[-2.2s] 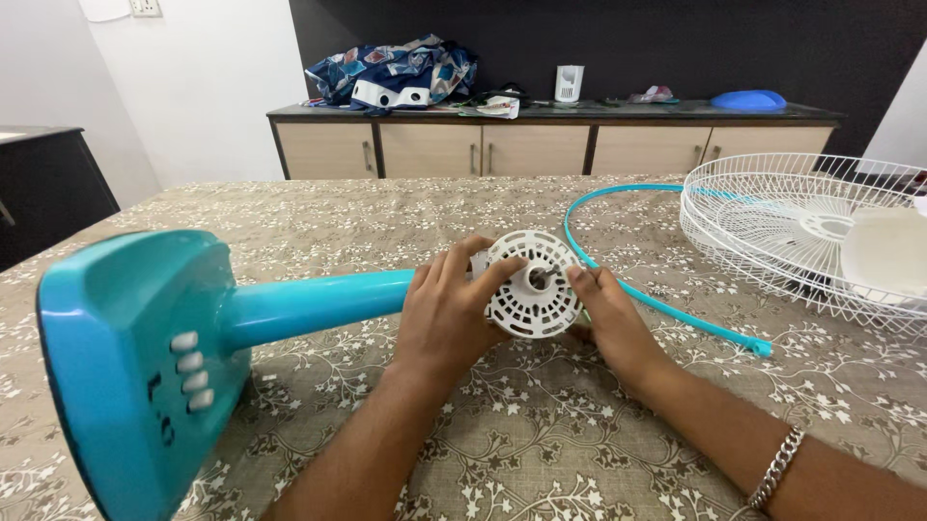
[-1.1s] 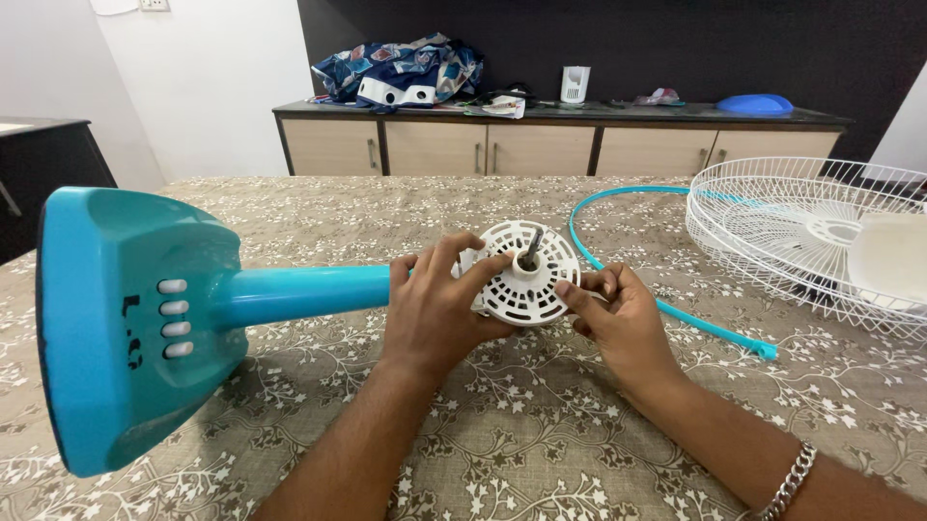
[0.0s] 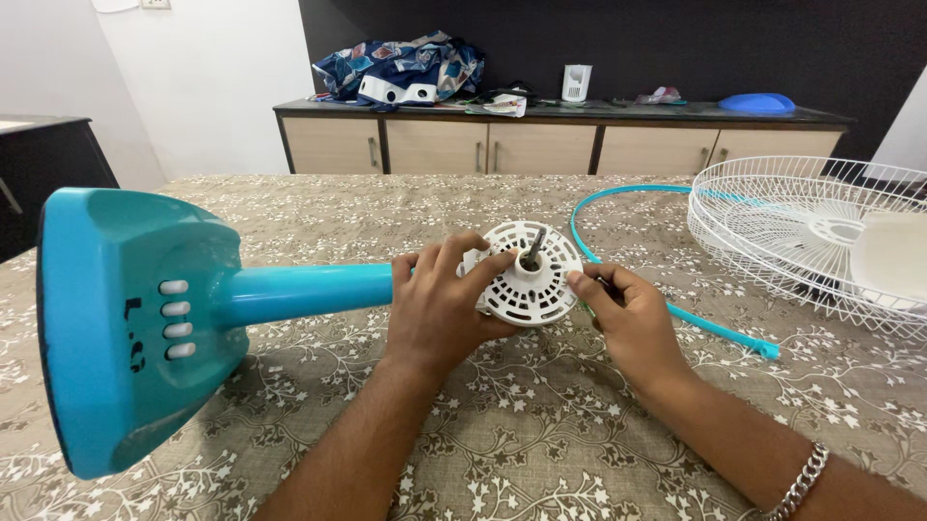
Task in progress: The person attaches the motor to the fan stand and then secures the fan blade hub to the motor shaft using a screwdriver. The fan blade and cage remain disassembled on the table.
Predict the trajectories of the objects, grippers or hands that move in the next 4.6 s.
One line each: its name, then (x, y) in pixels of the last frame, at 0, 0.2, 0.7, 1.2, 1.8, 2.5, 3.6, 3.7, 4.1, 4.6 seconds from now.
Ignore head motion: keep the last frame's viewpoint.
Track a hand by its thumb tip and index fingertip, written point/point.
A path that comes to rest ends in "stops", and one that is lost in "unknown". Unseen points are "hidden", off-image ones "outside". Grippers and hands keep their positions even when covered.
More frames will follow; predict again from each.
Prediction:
right hand: (576, 278)/(569, 282) (579, 274)/(569, 278) (590, 271)/(569, 280) (614, 224)/(610, 211) (549, 240)/(535, 228) (545, 250)/(528, 239) (544, 256)/(531, 240) stops

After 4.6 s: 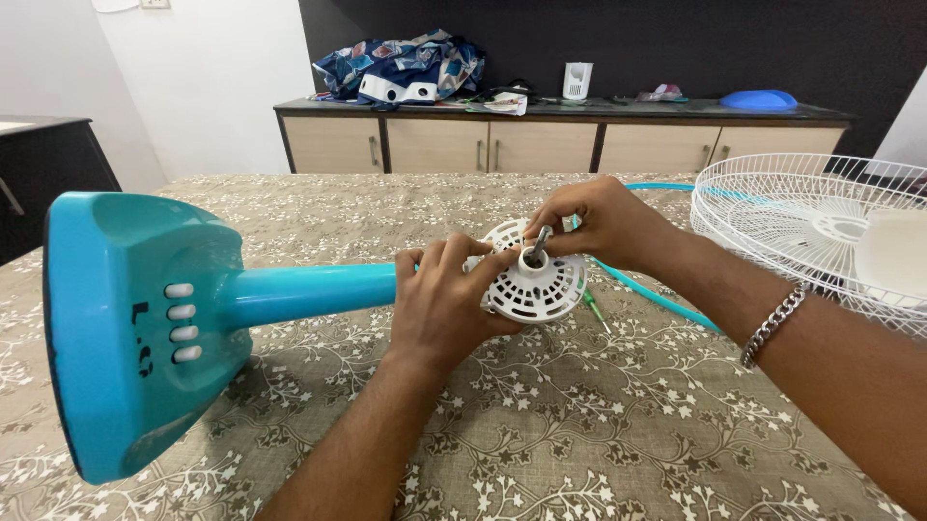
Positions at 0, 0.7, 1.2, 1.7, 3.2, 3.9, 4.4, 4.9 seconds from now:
round white slotted motor cover: (533, 271) (531, 269) (533, 270) (531, 270) (526, 269) (525, 268) (522, 266) (516, 261)
left hand: (521, 332)/(514, 255) (521, 335)/(513, 254) (523, 333)/(515, 257) (521, 334)/(515, 252) (515, 328)/(508, 259) (522, 325)/(502, 254) (519, 320)/(495, 251) (517, 315)/(505, 269)
right hand: (539, 253)/(531, 238) (539, 249)/(529, 235) (538, 250)/(526, 238) (542, 241)/(518, 227) (538, 257)/(526, 240) (533, 249)/(530, 232) (527, 246)/(527, 229) (523, 238)/(516, 225)

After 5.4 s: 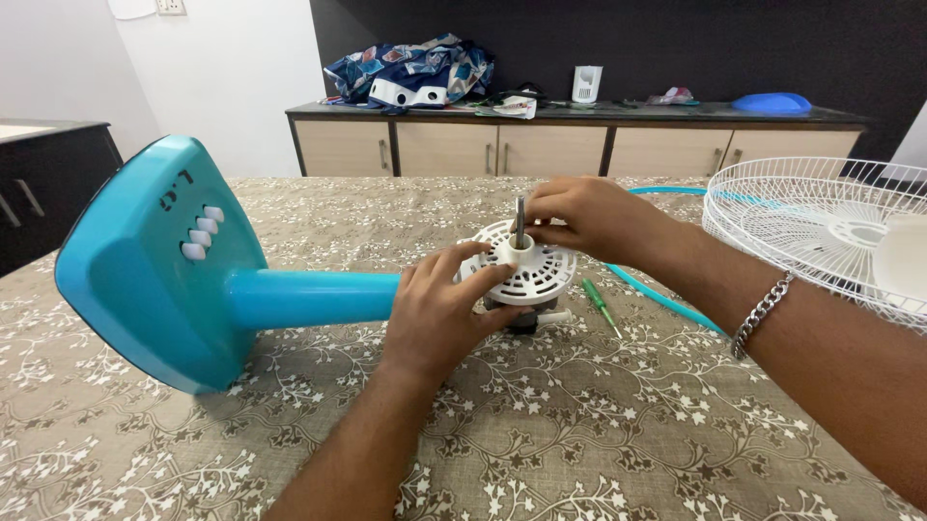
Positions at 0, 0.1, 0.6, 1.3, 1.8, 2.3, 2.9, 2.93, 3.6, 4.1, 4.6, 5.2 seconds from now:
left hand: (521, 319)/(510, 271) (520, 319)/(508, 271) (523, 319)/(511, 272) (523, 322)/(512, 274) (523, 320)/(512, 273) (521, 321)/(508, 276) (523, 321)/(511, 273) (523, 320)/(511, 273) (523, 321)/(511, 274) (524, 319)/(496, 265) (515, 313)/(472, 252) (516, 329)/(452, 247)
right hand: (527, 238)/(523, 225) (527, 236)/(523, 224) (537, 235)/(520, 226) (533, 233)/(509, 229) (535, 231)/(510, 229) (530, 237)/(509, 226) (526, 236)/(511, 232) (528, 236)/(514, 230) (526, 235)/(512, 226) (527, 236)/(515, 227) (537, 227)/(532, 201) (544, 306)/(538, 217)

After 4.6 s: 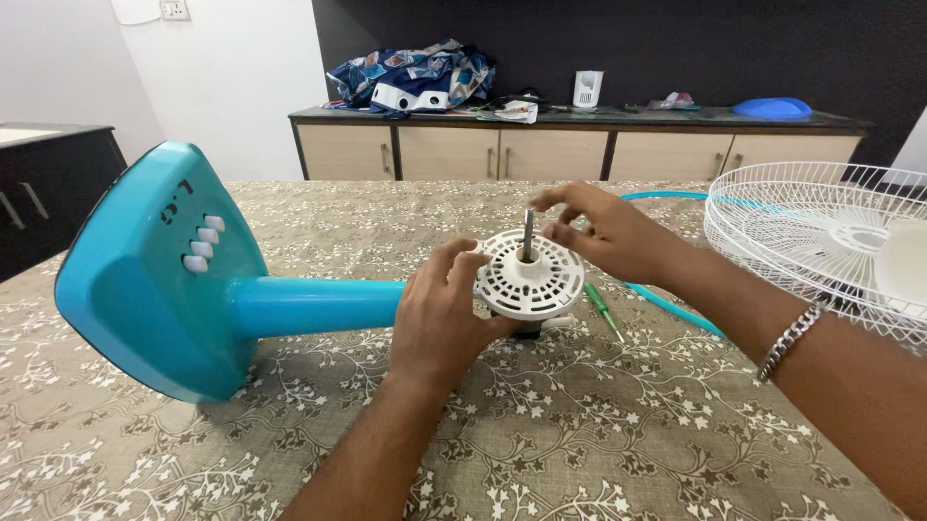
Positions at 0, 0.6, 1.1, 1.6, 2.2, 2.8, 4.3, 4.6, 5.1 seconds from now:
left hand: (522, 321)/(480, 260) (523, 337)/(460, 254) (519, 333)/(463, 273) (520, 338)/(469, 239) (523, 339)/(481, 244) (521, 339)/(510, 253) (521, 335)/(513, 253) stops
right hand: (544, 235)/(539, 209) (551, 314)/(545, 225) (552, 348)/(520, 218) (557, 352)/(523, 226) (561, 348)/(526, 223) (559, 341)/(530, 224) (572, 220)/(573, 217) (574, 242)/(565, 233) (558, 258)/(568, 229)

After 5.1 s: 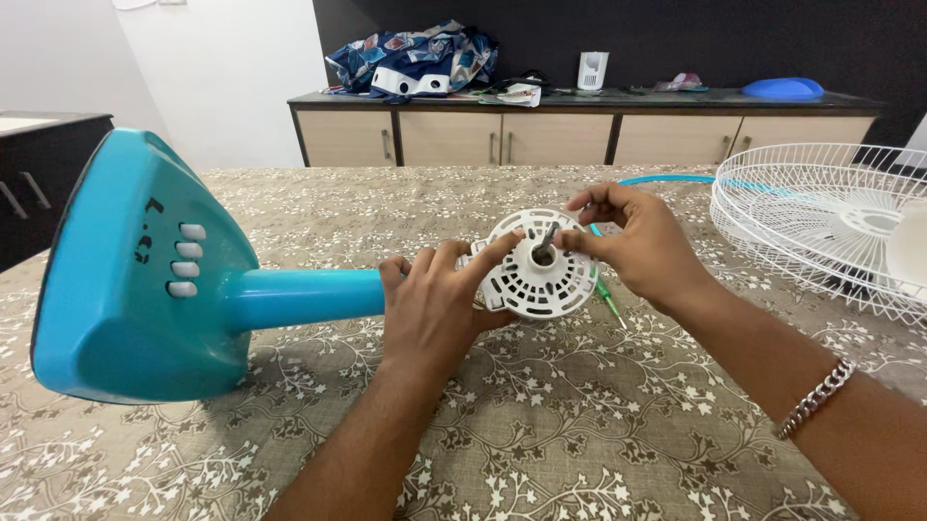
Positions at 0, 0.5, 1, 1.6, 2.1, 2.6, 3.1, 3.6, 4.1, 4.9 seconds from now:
left hand: (514, 327)/(515, 236) (515, 320)/(516, 252) (515, 323)/(518, 255) (517, 323)/(512, 245) (514, 324)/(513, 256) stops
right hand: (558, 245)/(568, 215) (571, 229)/(592, 225) (569, 228)/(600, 236) (565, 229)/(595, 236) (564, 231)/(596, 237) (563, 232)/(595, 240) (562, 230)/(596, 241) (563, 230)/(592, 241) (618, 168)/(604, 165) (550, 238)/(540, 215)

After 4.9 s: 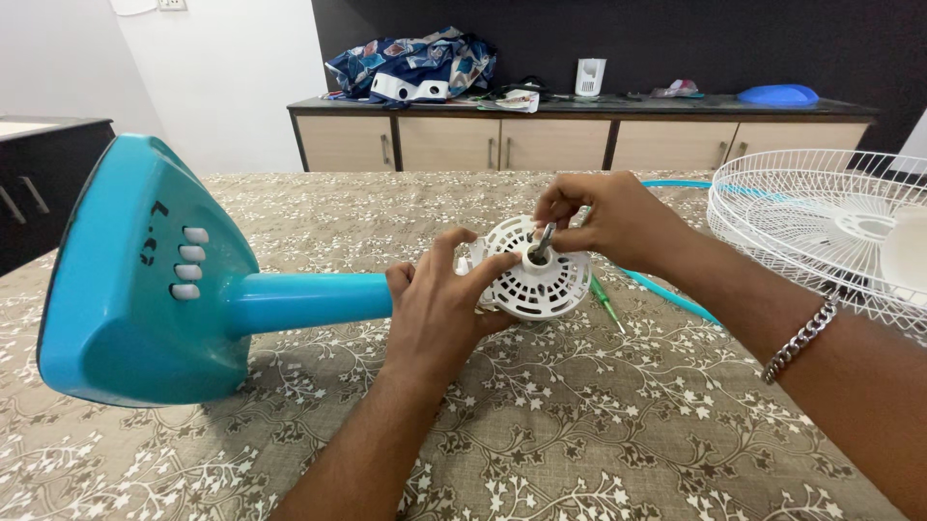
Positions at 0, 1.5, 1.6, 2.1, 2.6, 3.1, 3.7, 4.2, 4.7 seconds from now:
right hand: (549, 243)/(538, 221) (546, 251)/(523, 250) (551, 251)/(530, 245) (552, 243)/(541, 231) (548, 246)/(531, 232) (546, 243)/(532, 235) (546, 240)/(536, 229) (544, 235)/(531, 234) (528, 220)/(519, 216)

